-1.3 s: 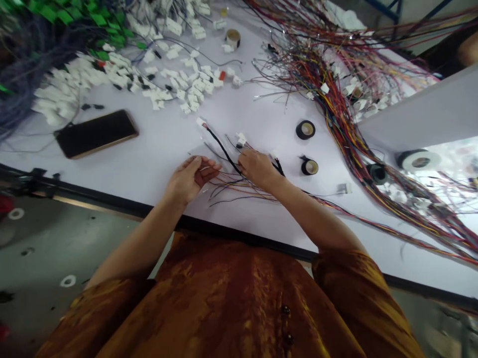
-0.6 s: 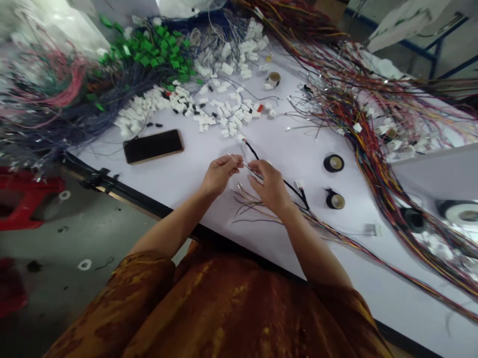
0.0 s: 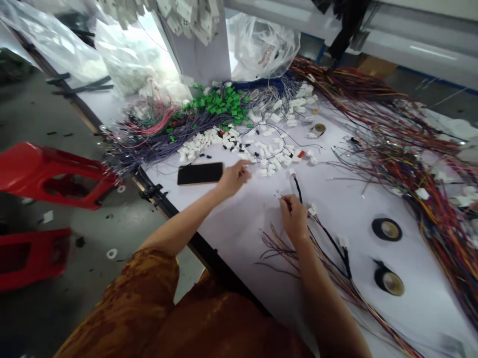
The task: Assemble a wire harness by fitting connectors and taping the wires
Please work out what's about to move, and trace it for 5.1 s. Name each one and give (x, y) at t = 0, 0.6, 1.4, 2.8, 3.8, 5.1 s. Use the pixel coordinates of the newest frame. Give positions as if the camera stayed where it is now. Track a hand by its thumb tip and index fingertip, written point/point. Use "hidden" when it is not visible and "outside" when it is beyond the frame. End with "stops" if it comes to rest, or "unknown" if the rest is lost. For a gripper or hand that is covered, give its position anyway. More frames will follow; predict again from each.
multicolored wire harness with black taped branches: (351, 283) (352, 276) stops
small white plastic connector: hidden (249, 157) (266, 179) (276, 196) (275, 200) (274, 202)
left hand: (250, 177)/(253, 167) (247, 162)/(248, 163) (266, 176)/(265, 178) (276, 196)/(275, 196) (278, 196)/(275, 199) (276, 198)/(272, 202)
right hand: (283, 200)/(282, 203) (284, 200)/(284, 203) (292, 199)/(288, 199) (281, 203)/(278, 205) (284, 203)/(288, 215) (278, 204)/(276, 210)

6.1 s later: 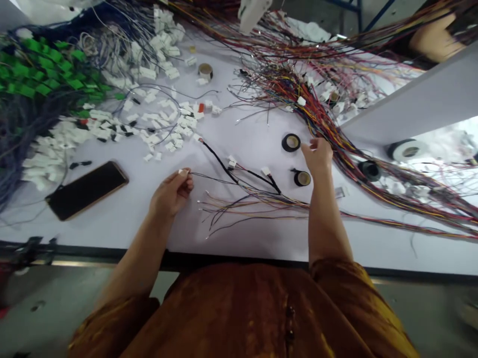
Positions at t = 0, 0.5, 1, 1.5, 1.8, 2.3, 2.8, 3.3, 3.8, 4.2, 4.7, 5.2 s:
multicolored wire harness with black taped branches: (282, 197) (278, 205) (278, 202) (278, 204) (277, 202) (279, 201) (284, 208) (286, 208) (287, 210) (286, 210) (285, 208) (288, 205)
small white plastic connector: (181, 172) (182, 172) (183, 169) (180, 172) (182, 176) (192, 172) (192, 195) (195, 194) (190, 186) (193, 189) (189, 181) (227, 240)
small black tape roll: (302, 178) (246, 175) (202, 190) (217, 183) (214, 170) (229, 181) (232, 180) (231, 182) (232, 182) (231, 184) (250, 190) (234, 185)
left hand: (189, 171)/(188, 172) (182, 170)/(185, 173) (181, 165)/(185, 171) (183, 168)/(184, 173) (188, 174)/(188, 175) (209, 181)/(209, 176) (218, 190)/(219, 195) (220, 190)/(220, 195) (215, 186)/(216, 194) (217, 188)/(216, 193) (232, 185)/(231, 189) (245, 210)/(245, 210)
right hand: (305, 146)/(310, 144) (250, 168)/(252, 166) (198, 188)/(199, 181) (216, 184)/(213, 176) (217, 170)/(222, 165) (232, 184)/(229, 172) (231, 177)/(233, 168) (239, 179)/(240, 173) (241, 181)/(241, 174) (235, 182)/(237, 179) (249, 195)/(247, 181) (233, 181)/(233, 176)

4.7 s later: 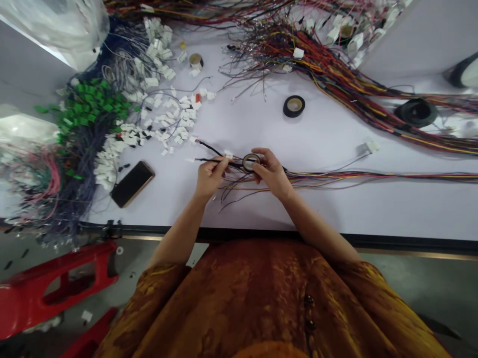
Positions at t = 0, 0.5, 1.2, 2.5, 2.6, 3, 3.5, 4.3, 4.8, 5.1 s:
multicolored wire harness with black taped branches: (289, 174) (290, 170) (296, 174) (278, 171) (282, 170) (281, 165) (289, 172) (302, 177) (309, 175) (300, 175)
small white plastic connector: (190, 160) (230, 209) (181, 167) (197, 161) (193, 162) (173, 167) (177, 173) (199, 226) (200, 231) (169, 188)
small black tape roll: (251, 162) (234, 160) (243, 162) (246, 157) (241, 158) (247, 146) (254, 154) (267, 158) (268, 160) (267, 164)
left hand: (229, 159)/(232, 164) (243, 180)/(245, 181) (230, 158)/(231, 161) (229, 157)/(229, 160) (225, 157)/(226, 161) (218, 153)/(221, 160) (231, 165)/(231, 167) (253, 168)/(251, 169) (259, 177)/(259, 177) (245, 158)/(246, 162)
right hand: (250, 167)/(247, 155) (232, 156)/(233, 152) (243, 158)/(237, 164) (220, 140)/(224, 140) (230, 139)/(239, 141) (242, 148)/(240, 139) (254, 146)/(255, 147) (269, 158)/(263, 154) (271, 154)/(271, 154) (275, 193)/(270, 185)

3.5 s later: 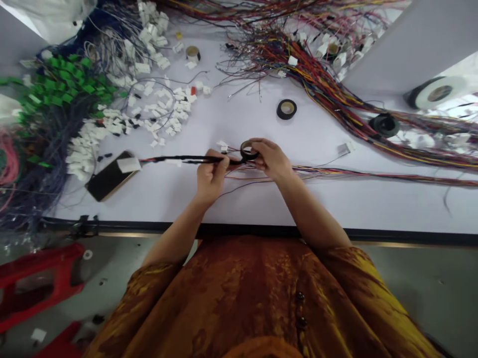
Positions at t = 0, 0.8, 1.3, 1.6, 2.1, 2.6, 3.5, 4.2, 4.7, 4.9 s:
multicolored wire harness with black taped branches: (284, 167) (295, 172) (301, 171) (293, 171) (297, 174) (308, 179) (308, 175) (301, 177) stops
small white plastic connector: (173, 163) (196, 217) (198, 221) (167, 176) (193, 172) (206, 186) (236, 241) (221, 240) (216, 236) (216, 236)
small black tape roll: (249, 150) (263, 154) (263, 157) (263, 159) (281, 164) (284, 167) (284, 160) (276, 169) (271, 175) (271, 175)
left hand: (230, 158)/(228, 161) (251, 161)/(248, 163) (256, 171)/(255, 172) (244, 152)/(243, 157) (267, 169)/(261, 164) (279, 179)/(276, 176) (274, 179)/(271, 179) (279, 191)/(282, 190) stops
right hand: (250, 143)/(250, 143) (264, 154)/(259, 150) (266, 151)/(266, 151) (269, 187)/(265, 180) (286, 158)/(282, 155) (282, 172)/(281, 165) (282, 160)/(280, 154) (271, 172)/(264, 173) (270, 150)/(267, 151) (265, 164)/(264, 160)

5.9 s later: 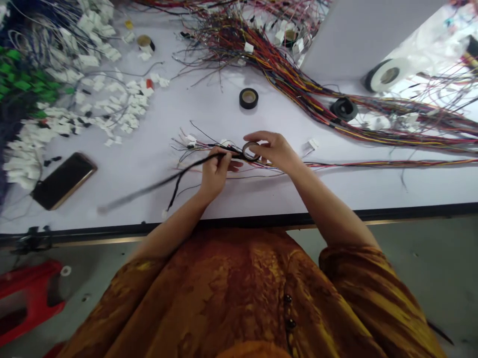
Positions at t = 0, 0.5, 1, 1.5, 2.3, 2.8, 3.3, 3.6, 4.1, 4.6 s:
multicolored wire harness with black taped branches: (261, 162) (265, 169) (256, 157) (253, 162) (261, 161) (260, 160) (253, 163) (251, 163) (254, 164) (248, 164)
small black tape roll: (251, 152) (255, 165) (239, 196) (283, 141) stops
left hand: (232, 155)/(230, 158) (244, 154)/(238, 155) (244, 154)/(236, 156) (232, 162)/(233, 163) (208, 156)/(213, 156) (228, 154)/(229, 143) (171, 173)/(178, 171) (166, 165)/(175, 161) (168, 156)/(174, 159) (147, 175)/(151, 175)
right hand: (251, 145)/(244, 138) (250, 169)/(245, 161) (234, 185)/(233, 191) (240, 157)/(240, 163) (256, 139)/(251, 147) (254, 135)/(252, 143) (240, 145)/(241, 150) (239, 149)/(237, 143) (246, 140)/(245, 140) (262, 181)/(260, 180)

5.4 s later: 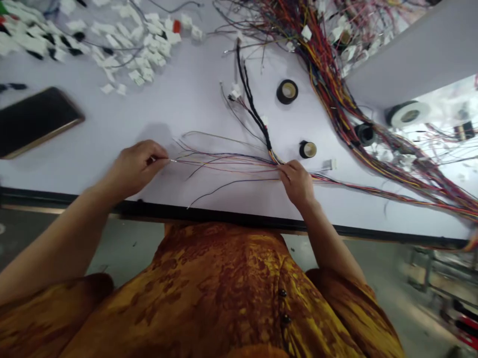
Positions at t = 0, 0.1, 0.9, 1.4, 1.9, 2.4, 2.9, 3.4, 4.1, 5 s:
multicolored wire harness with black taped branches: (279, 165) (279, 164) (288, 161) (283, 161) (277, 158) (267, 155) (274, 151) (265, 150) (275, 152) (273, 146)
left hand: (166, 161)/(166, 162) (165, 160)/(165, 162) (174, 158)/(171, 152) (171, 153)/(164, 145) (184, 153)/(182, 142) (243, 158)/(244, 157) (240, 169)/(239, 170) (236, 171)/(237, 172) (221, 169)/(226, 167) outside
right hand: (280, 171)/(274, 168) (279, 171)/(274, 168) (296, 165)/(292, 162) (282, 163)/(276, 163) (269, 162)/(269, 165) (246, 124)/(243, 122) (223, 119)/(222, 122) (200, 106)/(203, 113) (208, 99)/(205, 109) (208, 96)/(208, 98)

